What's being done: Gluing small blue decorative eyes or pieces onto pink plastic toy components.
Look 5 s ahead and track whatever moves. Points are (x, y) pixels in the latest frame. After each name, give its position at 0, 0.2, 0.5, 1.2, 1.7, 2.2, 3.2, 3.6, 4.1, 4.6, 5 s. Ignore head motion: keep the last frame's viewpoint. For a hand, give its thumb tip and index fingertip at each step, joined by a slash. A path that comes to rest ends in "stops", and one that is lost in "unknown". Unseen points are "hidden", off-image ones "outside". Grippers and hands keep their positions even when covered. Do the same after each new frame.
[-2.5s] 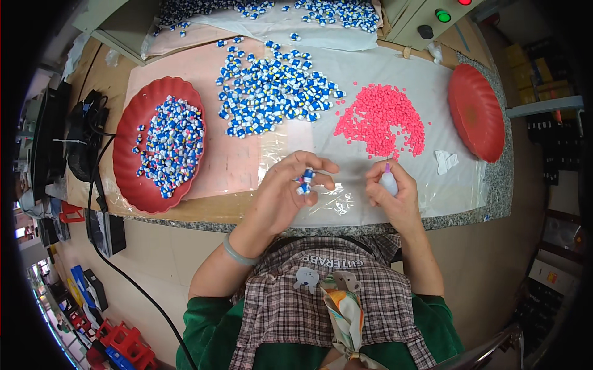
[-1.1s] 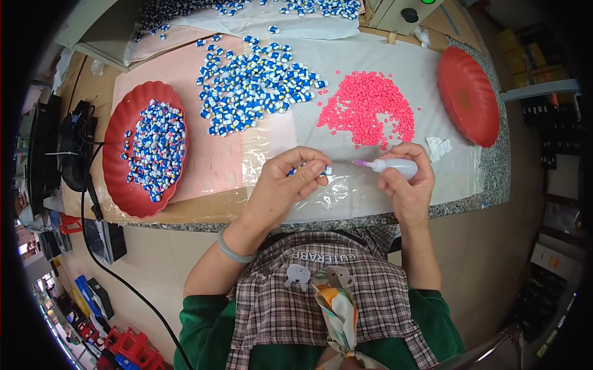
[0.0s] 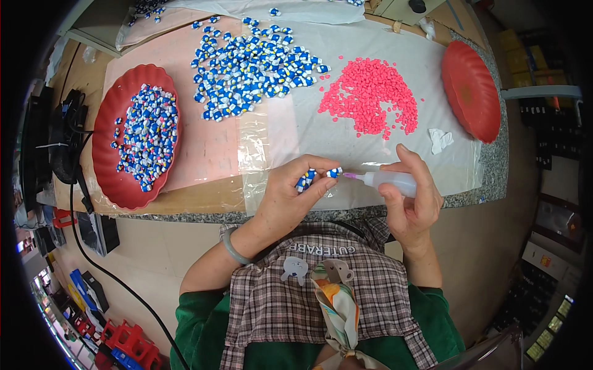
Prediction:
small glue bottle with purple nozzle: (389, 181) (388, 182) (397, 178) (404, 146) (397, 144) (399, 143) (365, 168) (364, 168) (364, 169) (379, 161) (378, 164)
handful of blue and white toy pieces: (307, 179) (307, 180) (307, 178) (305, 180) (304, 182) (307, 180) (307, 186) (307, 184) (309, 187) (288, 155) hidden
left hand: (332, 181)/(334, 167) (332, 181)/(334, 167) (332, 180)/(334, 166) (330, 181)/(333, 167) (331, 181)/(333, 167) (331, 180)/(335, 167) (331, 184)/(332, 168) (331, 182)/(330, 169) (330, 181)/(331, 169) (294, 125)/(305, 129) (308, 87)/(308, 79)
right hand: (376, 185)/(399, 147) (372, 184)/(398, 149) (384, 179)/(404, 148) (395, 143)/(399, 135) (392, 144)/(396, 134) (392, 144)/(396, 132) (345, 176)/(345, 177) (342, 173)/(345, 172) (339, 174)/(344, 171) (359, 162)/(361, 161) (357, 168)/(360, 168)

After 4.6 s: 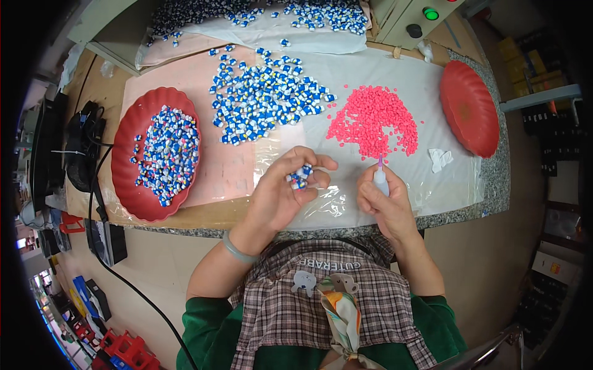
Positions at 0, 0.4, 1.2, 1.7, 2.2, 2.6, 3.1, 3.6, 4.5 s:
small glue bottle with purple nozzle: (381, 181) (380, 184) (393, 185) (405, 188) (403, 181) (400, 188) (397, 199) (391, 202) (413, 171)
handful of blue and white toy pieces: (299, 177) hidden hidden (283, 169) (313, 197) (314, 199) stops
left hand: (304, 150)/(314, 153) (317, 115)/(316, 107) (309, 138)/(311, 130) (308, 161)/(310, 157) (331, 193)/(342, 184) (337, 197)/(342, 182) (337, 201)/(342, 188) stops
right hand: (363, 183)/(365, 182) (362, 188)/(364, 188) (374, 185)/(377, 184) (395, 191)/(396, 175) (394, 182)/(407, 164) (397, 186)/(404, 160) (396, 199)/(407, 166) (385, 203)/(401, 170) (400, 169)/(404, 159)

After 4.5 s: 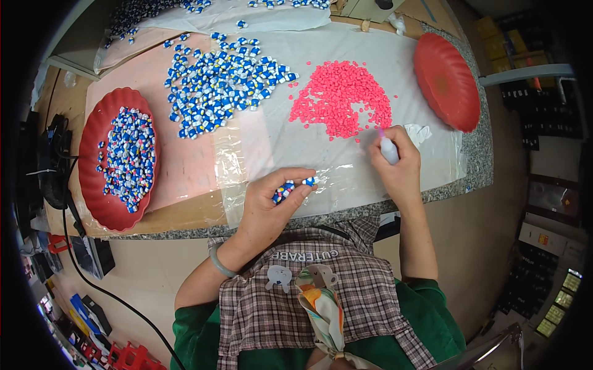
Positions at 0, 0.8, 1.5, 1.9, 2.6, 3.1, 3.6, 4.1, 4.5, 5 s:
small glue bottle with purple nozzle: (388, 149) (372, 147) (342, 179) (339, 179) (361, 168) (362, 172) (364, 170) (377, 164) (370, 175) (363, 180)
handful of blue and white toy pieces: (284, 191) (285, 193) (295, 200) (296, 198) hidden hidden hidden hidden hidden hidden
left hand: (304, 189)/(309, 175) (307, 187)/(314, 175) (311, 195)/(316, 178) (309, 192)/(313, 177) (126, 143)/(121, 130) (250, 118)/(262, 101) (247, 146)/(255, 134) (293, 176)/(300, 162) (301, 185)/(303, 170) (304, 187)/(305, 173)
right hand: (374, 148)/(378, 138) (360, 147)/(362, 138) (324, 189)/(326, 185) (320, 183)/(327, 181) (338, 170)/(342, 168) (339, 175)/(343, 172) (347, 173)/(350, 160) (365, 165)/(374, 143) (365, 176)/(377, 135) (357, 182)/(369, 144)

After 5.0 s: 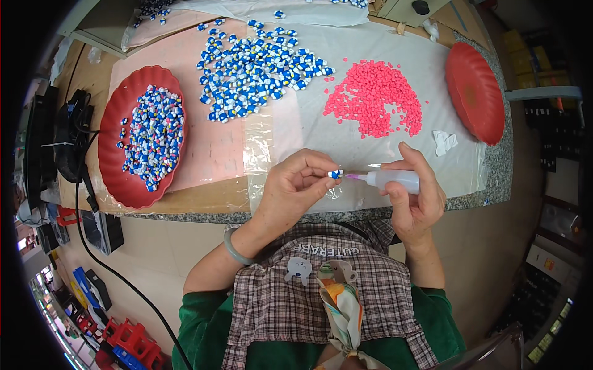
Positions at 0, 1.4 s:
small glue bottle with purple nozzle: (393, 180) (373, 144)
single blue and white toy piece: (335, 174) (311, 173)
left hand: (332, 182)/(335, 168) (308, 181)/(310, 167)
right hand: (388, 182)/(402, 145) (377, 146)/(368, 135)

